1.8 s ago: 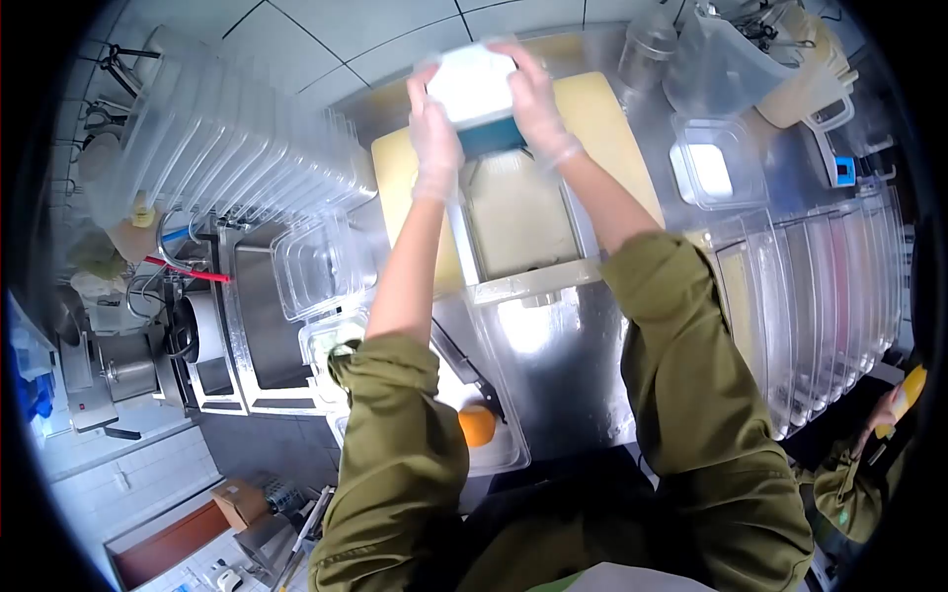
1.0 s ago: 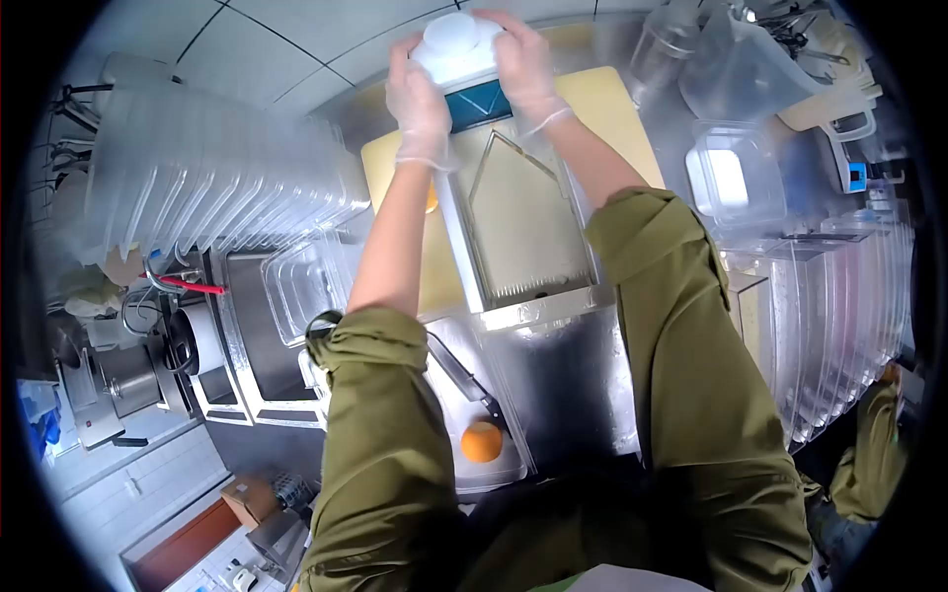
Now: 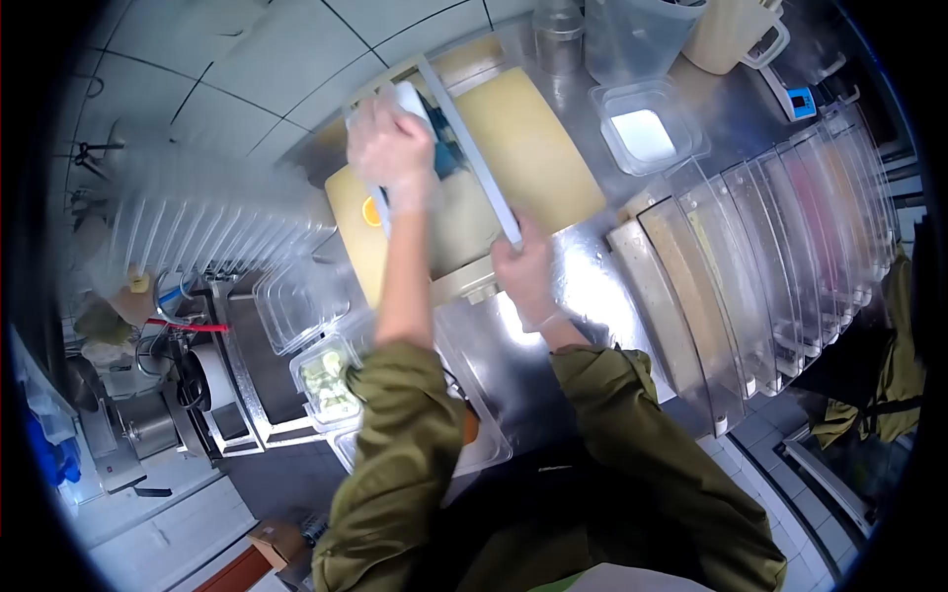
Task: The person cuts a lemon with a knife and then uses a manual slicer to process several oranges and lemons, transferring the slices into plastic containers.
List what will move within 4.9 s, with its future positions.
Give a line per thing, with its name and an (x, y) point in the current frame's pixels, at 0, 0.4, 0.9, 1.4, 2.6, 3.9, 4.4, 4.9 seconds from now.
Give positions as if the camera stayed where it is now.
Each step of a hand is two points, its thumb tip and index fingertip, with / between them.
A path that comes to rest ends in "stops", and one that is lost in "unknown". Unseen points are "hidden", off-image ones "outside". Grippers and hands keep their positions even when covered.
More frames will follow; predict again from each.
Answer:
white slicer pusher: (403, 112) (393, 90) (391, 83) (445, 197) (380, 97) (422, 144) (406, 111) (419, 139)
teal slicer carriage: (437, 145) (425, 118) (421, 109) (472, 211) (421, 116) (453, 181) (435, 146) (449, 175)
partly sliced orange: hidden hidden (419, 146) hidden (420, 149) (454, 217) (436, 181) (450, 215)
left hand: (402, 121)/(390, 93) (390, 89)/(377, 74) (386, 85)/(374, 74) (446, 201)/(428, 176) (391, 73)/(376, 67) (421, 145)/(404, 130) (404, 108)/(391, 97) (419, 139)/(404, 124)
right hand: (500, 238)/(514, 206) (498, 238)/(515, 202) (501, 237)/(518, 200) (501, 235)/(514, 205) (505, 230)/(513, 206) (503, 231)/(512, 205) (506, 234)/(512, 206) (447, 263)/(452, 245)

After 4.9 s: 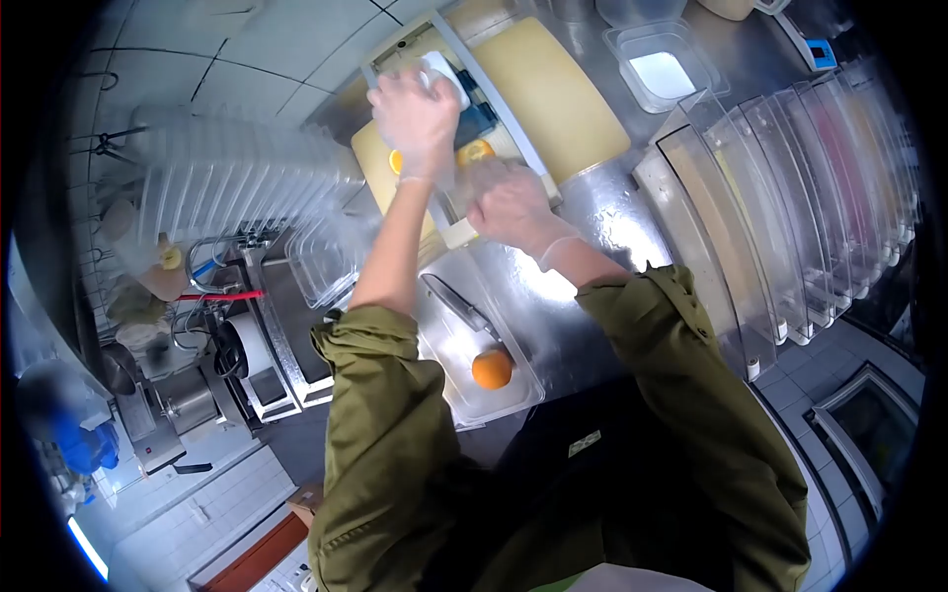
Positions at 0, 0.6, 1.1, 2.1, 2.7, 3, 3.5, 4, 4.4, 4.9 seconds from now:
white slicer pusher: (437, 83) (427, 68) (400, 37) (349, 115) (377, 49) (509, 39) (548, 76) stops
teal slicer carriage: (470, 115) (459, 103) (435, 62) (439, 111) stops
partly sliced orange: (474, 154) (481, 175) (478, 190) (416, 199) stops
whole orange with trimmed end: (492, 369) (492, 369) (492, 369) (492, 369) (492, 369) (496, 365) (489, 365) (446, 341) (423, 271) (428, 92)
left hand: (437, 83)/(422, 71) (425, 66)/(410, 56) (399, 23)/(389, 19) (319, 299)/(337, 286) (476, 331)/(466, 341) (473, 324)/(464, 330) (498, 365)/(468, 349) (461, 362)/(429, 313) (387, 261)/(437, 220) (443, 106)/(418, 89)
right hand: (474, 200)/(477, 183) (479, 203)/(487, 199) (489, 166)/(490, 157) (353, 117)/(352, 86) (363, 0)/outside (484, 13)/outside (532, 72)/(547, 42) (421, 301)/(409, 275) (420, 246)/(399, 223) (544, 153)/(534, 147)

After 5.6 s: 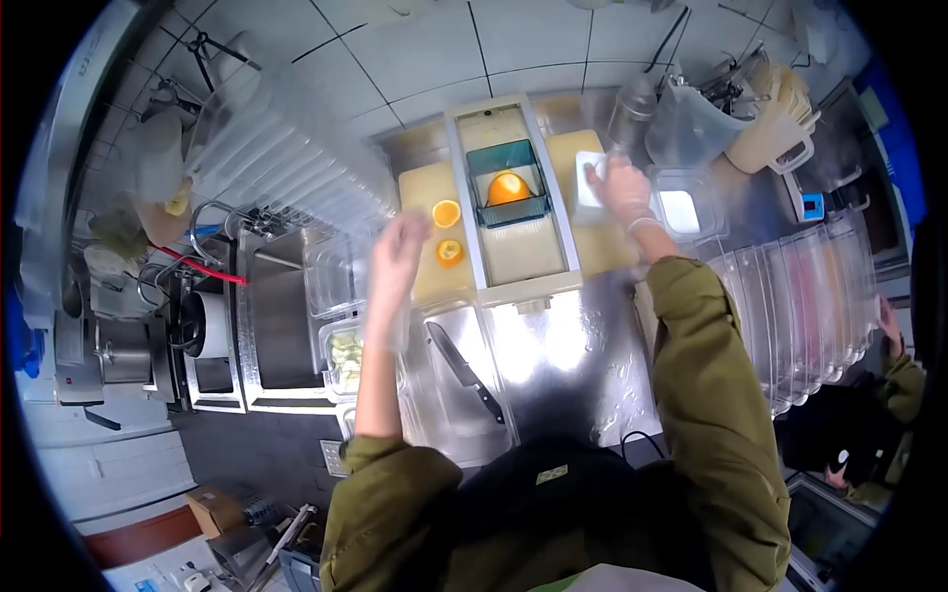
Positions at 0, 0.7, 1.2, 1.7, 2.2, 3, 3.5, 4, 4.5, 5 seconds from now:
white slicer pusher: (595, 184) (495, 150) (485, 148) (494, 136) (486, 100) (480, 103) (480, 103) (480, 103) (490, 102) (491, 131)
teal slicer carriage: (507, 184) (507, 184) (507, 184) (536, 184) (524, 138) (494, 146) (494, 146) (494, 146) (500, 146) (505, 174)
left hand: (416, 224)/(423, 218) (403, 275)/(414, 271) (516, 157)/(512, 133) (524, 150)/(519, 125) (512, 106)/(500, 87) (471, 176)/(475, 179) (461, 185)/(463, 187) (456, 216)/(458, 206) (509, 86)/(491, 68) (516, 115)/(494, 95)
right hand: (585, 166)/(609, 159) (478, 138)/(507, 131) (514, 143)/(513, 130) (560, 245)/(574, 223) stops

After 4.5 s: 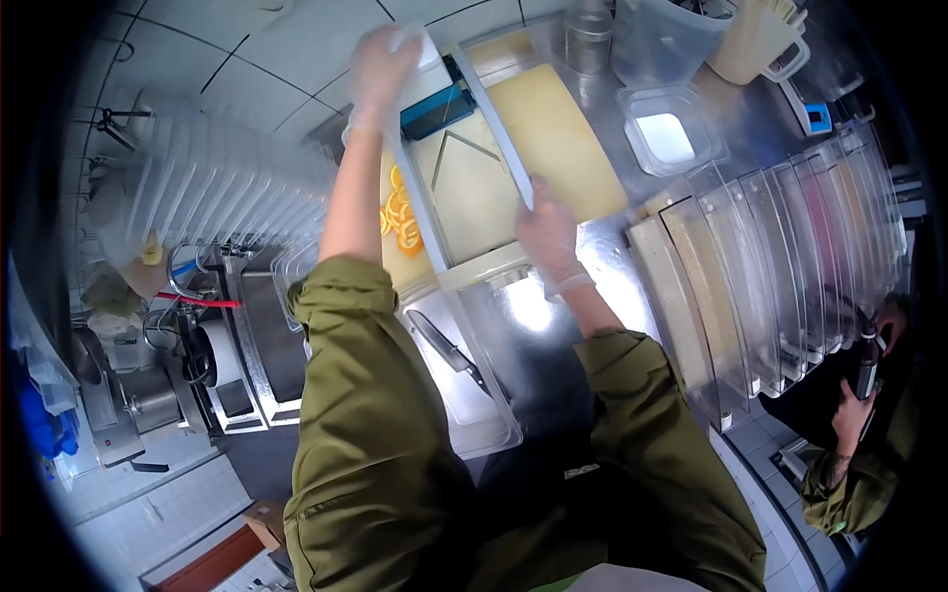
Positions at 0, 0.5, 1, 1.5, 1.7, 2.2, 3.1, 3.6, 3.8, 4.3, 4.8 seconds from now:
white slicer pusher: (413, 62) (419, 93) (445, 149) (425, 94) (432, 94) (411, 72) (403, 72) (403, 72) (412, 72) (450, 167) (413, 64)
teal slicer carriage: (437, 107) (445, 136) (475, 189) (466, 134) (474, 132) (455, 94) (430, 107) (430, 107) (431, 107) (501, 187) (455, 91)
left hand: (417, 39)/(395, 26) (428, 69)/(402, 55) (461, 128)/(428, 110) (424, 86)/(414, 62) (431, 91)/(423, 65) (423, 39)/(411, 26) (381, 173)/(383, 176) (350, 121)/(336, 114) (401, 39)/(399, 31) (466, 169)/(446, 139) (419, 30)/(411, 28)

